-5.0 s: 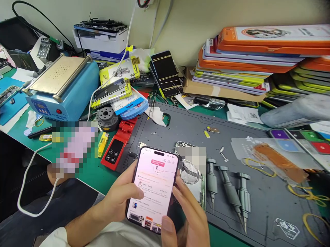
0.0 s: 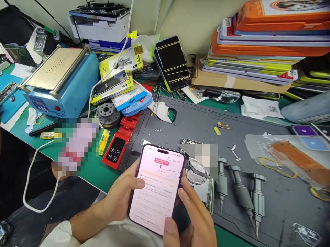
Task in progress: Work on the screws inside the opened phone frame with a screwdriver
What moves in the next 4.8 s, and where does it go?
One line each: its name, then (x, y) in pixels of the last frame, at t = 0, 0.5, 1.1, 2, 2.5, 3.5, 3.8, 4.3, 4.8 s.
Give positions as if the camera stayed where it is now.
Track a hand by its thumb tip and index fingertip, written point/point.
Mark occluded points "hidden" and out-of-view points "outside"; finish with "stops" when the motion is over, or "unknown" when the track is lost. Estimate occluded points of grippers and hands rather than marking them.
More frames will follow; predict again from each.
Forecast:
right hand: (166, 211)/(178, 189) (165, 210)/(178, 190) (165, 212)/(180, 191) (168, 213)/(172, 191) (168, 214)/(169, 193) (167, 214)/(171, 191) (168, 214)/(164, 202) (165, 216)/(162, 203) (165, 213)/(169, 193)

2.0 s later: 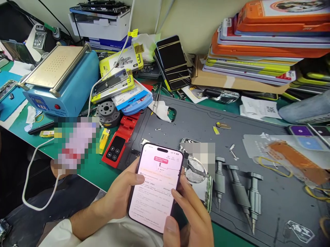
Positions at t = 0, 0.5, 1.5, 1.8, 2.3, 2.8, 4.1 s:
left hand: (149, 177)/(162, 161) (148, 178)/(161, 164) (150, 177)/(159, 160) (149, 184)/(160, 160) (148, 180)/(159, 160) stops
right hand: (167, 210)/(171, 189) (167, 211)/(168, 191) (166, 211)/(170, 188) (167, 211)/(163, 199) (164, 213)/(161, 200) (164, 210)/(168, 190) (163, 210)/(165, 194)

